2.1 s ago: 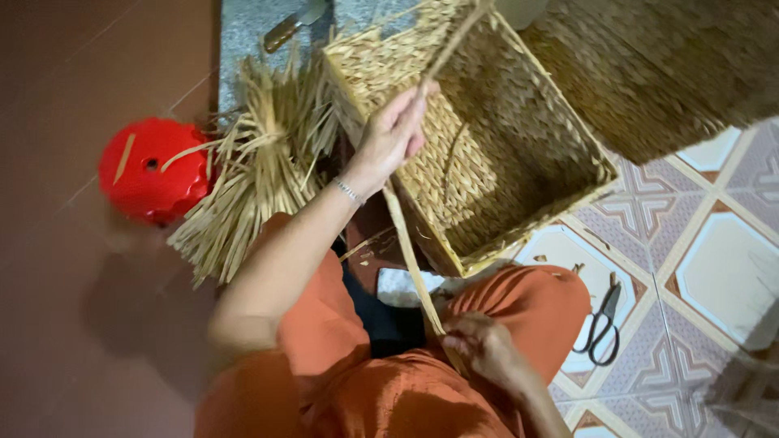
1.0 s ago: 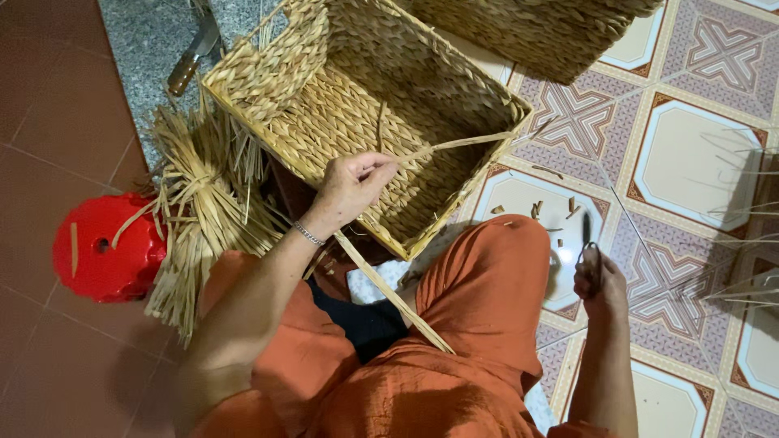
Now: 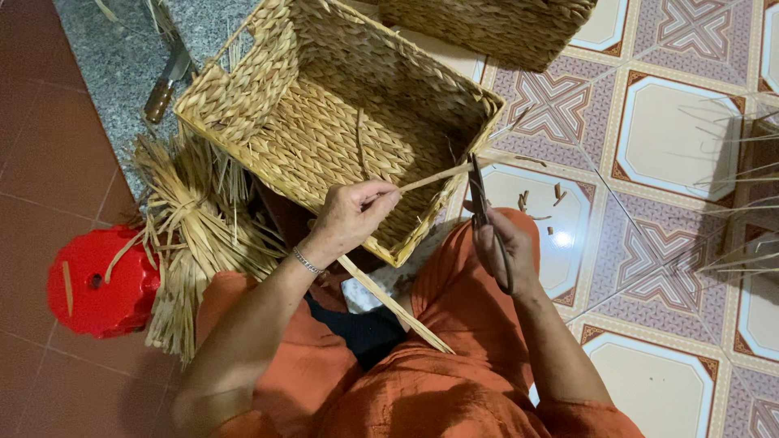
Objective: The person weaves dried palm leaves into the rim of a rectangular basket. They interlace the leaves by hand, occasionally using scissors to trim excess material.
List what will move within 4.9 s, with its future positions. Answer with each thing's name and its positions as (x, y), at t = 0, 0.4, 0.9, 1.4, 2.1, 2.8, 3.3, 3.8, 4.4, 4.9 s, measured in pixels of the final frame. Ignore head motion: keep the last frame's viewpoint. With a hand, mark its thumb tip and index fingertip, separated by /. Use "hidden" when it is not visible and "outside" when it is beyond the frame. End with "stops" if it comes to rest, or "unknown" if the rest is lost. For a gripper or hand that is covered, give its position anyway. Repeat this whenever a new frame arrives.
black scissors: (482, 214) (598, 218) (568, 269) stops
pale dried palm leaf strip: (347, 249) (335, 230) (336, 201) (311, 224) (400, 192) (389, 211) (393, 222) (392, 208) (395, 218) (391, 175)
left hand: (394, 198)/(397, 192) (272, 100)/(284, 93) (203, 88)/(225, 94) (201, 90)/(104, 81) (386, 208)/(389, 207) (384, 219)/(384, 219) (389, 214)/(386, 212) (387, 212)/(389, 211) (388, 213)/(380, 214) (334, 173)/(339, 174)
right hand: (483, 227)/(470, 206) (580, 222)/(601, 215) (512, 244)/(510, 242) (427, 256)/(421, 247) (418, 214)/(432, 210) (393, 218)/(399, 215) (414, 213)/(410, 213) (408, 213)/(407, 206) (400, 210)/(404, 209) (483, 178)/(478, 174)

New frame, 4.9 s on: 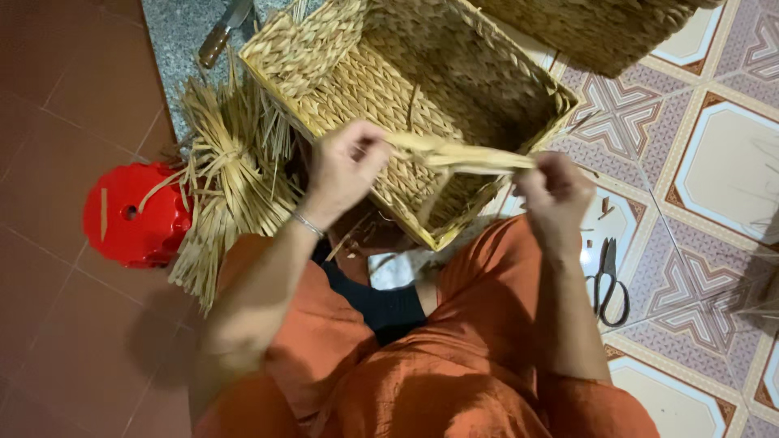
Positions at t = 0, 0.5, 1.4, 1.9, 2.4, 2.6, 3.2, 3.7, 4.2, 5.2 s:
rectangular woven basket: (408, 100) (408, 100) (408, 100) (408, 100) (408, 100) (405, 85) (411, 54) (434, 57) (442, 89) (445, 144)
pale dried palm leaf strip: (438, 153) (320, 89) (317, 59) (362, 187) (625, 330) (599, 367) (586, 368) (561, 411) outside (579, 279)
brownish dried palm leaf strip: hidden (657, 183) (714, 253) stops
left hand: (382, 143)/(386, 145) (219, 53)/(232, 56) (249, 61)/(255, 60) (325, 185)/(323, 180) (434, 235)/(426, 190) (429, 217)/(420, 204) (366, 82)/(361, 104) (385, 43)/(382, 63) (448, 178)/(436, 186) (500, 267)/(508, 241)
right hand: (532, 170)/(528, 166) (715, 203)/(698, 212) (665, 253)/(658, 254) (469, 148)/(437, 141) (719, 259)/(691, 255) (645, 333)/(643, 339) (592, 368)/(596, 370) (592, 378)/(607, 379) (591, 371)/(599, 375) (565, 318)/(569, 305)

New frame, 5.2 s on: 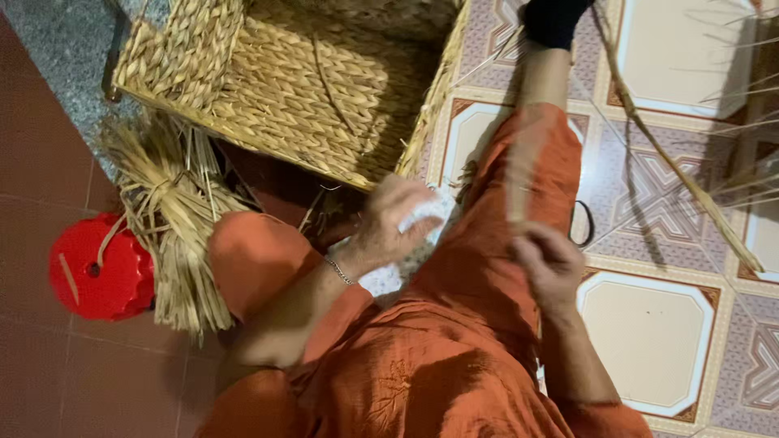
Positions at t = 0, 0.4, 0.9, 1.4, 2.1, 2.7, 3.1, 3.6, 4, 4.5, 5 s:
pale dried palm leaf strip: (521, 201) (357, 190) (340, 196) (341, 226) (378, 222) (413, 238) (408, 224) (453, 246) (491, 256) (534, 238) (574, 257)
left hand: (438, 221)/(437, 193) (367, 202)/(378, 195) (394, 244)/(397, 231) (358, 232)/(358, 218) (423, 264)/(421, 252) (415, 245)/(426, 245) (363, 195)/(374, 198) (354, 181)/(361, 178) (380, 205)/(385, 202) (414, 232)/(415, 224) (424, 168)/(421, 167)
right hand: (521, 243)/(520, 229) (444, 251)/(443, 248) (413, 253)/(412, 250) (433, 262)/(434, 256) (434, 267)/(436, 267) (508, 325)/(508, 332) (552, 340)/(549, 345) (599, 351)/(595, 357) (618, 318)/(628, 317) (430, 236)/(433, 229) (477, 184)/(476, 184)

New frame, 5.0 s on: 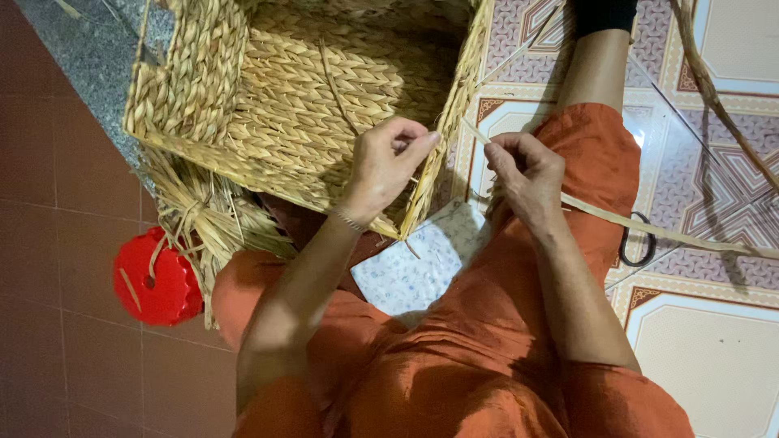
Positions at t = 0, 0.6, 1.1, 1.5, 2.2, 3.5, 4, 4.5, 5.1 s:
pale dried palm leaf strip: (609, 218) (585, 195) (584, 193) (584, 191) (583, 181) (474, 267) (435, 184) (421, 114) (446, 98)
left hand: (430, 140)/(426, 139) (429, 143)/(434, 142) (429, 140)/(419, 127) (433, 137)/(426, 135) (434, 142)/(433, 138) (441, 147)/(435, 147) (411, 123)/(415, 136) (357, 73)/(373, 75) (429, 148)/(415, 137)
right hand: (490, 150)/(490, 149) (454, 139)/(447, 133) (448, 138)/(444, 140) (447, 138)/(441, 138) (523, 159)/(529, 152) (422, 316)/(410, 305) (452, 130)/(434, 119) (444, 145)/(435, 148) (484, 168)/(497, 165)

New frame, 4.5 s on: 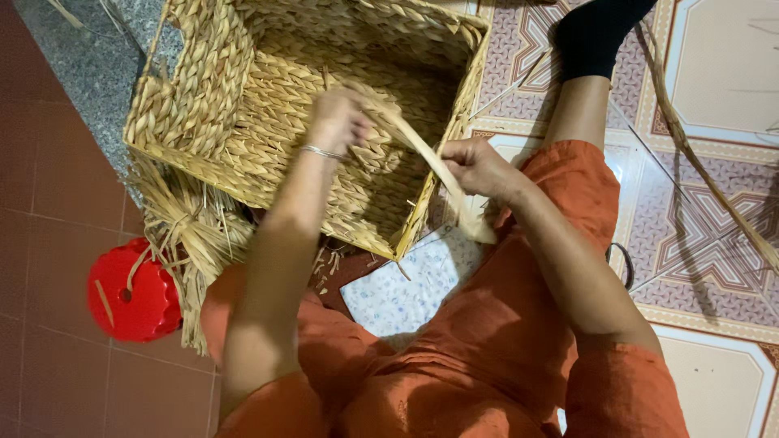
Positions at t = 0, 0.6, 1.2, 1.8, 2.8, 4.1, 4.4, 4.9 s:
pale dried palm leaf strip: (411, 137) (436, 125) (491, 238) (516, 273) (209, 233) (281, 248) (386, 257) (372, 261)
left hand: (350, 96)/(365, 98) (419, 172)/(406, 160) (401, 157)/(391, 164) (394, 170)/(396, 172) (162, 243)/(174, 232) (230, 173)/(267, 178) (389, 195)/(383, 181) (397, 190)/(385, 171)
right hand: (434, 168)/(425, 170) (472, 193)/(485, 191) (506, 279)/(504, 275) (543, 305)/(558, 309) (430, 193)/(425, 190) (412, 192)/(405, 179) (414, 192)/(409, 178) (414, 192)/(422, 186)

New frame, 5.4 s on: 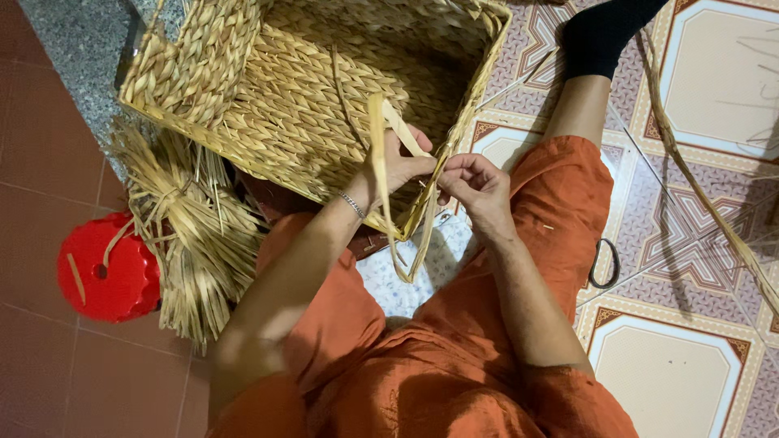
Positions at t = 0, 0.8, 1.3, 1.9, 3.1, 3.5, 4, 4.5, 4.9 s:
pale dried palm leaf strip: (392, 231) (511, 199) (542, 248) (521, 240) (305, 121) (269, 129) (207, 120) (270, 104) (391, 143)
left hand: (434, 165)/(424, 148) (427, 155)/(426, 153) (432, 167)/(433, 160) (440, 161)/(431, 166) (299, 105)/(310, 106) (129, 89)/(122, 83) (123, 93)/(105, 59) (164, 85)/(208, 90) (407, 159)/(407, 148)
right hand: (445, 176)/(446, 168) (556, 212)/(556, 215) (660, 336)/(671, 345) (486, 206)/(481, 195) (474, 173)/(462, 171) (423, 172)/(431, 163) (423, 171)/(434, 164) (426, 167)/(438, 163) (429, 166)/(439, 163)

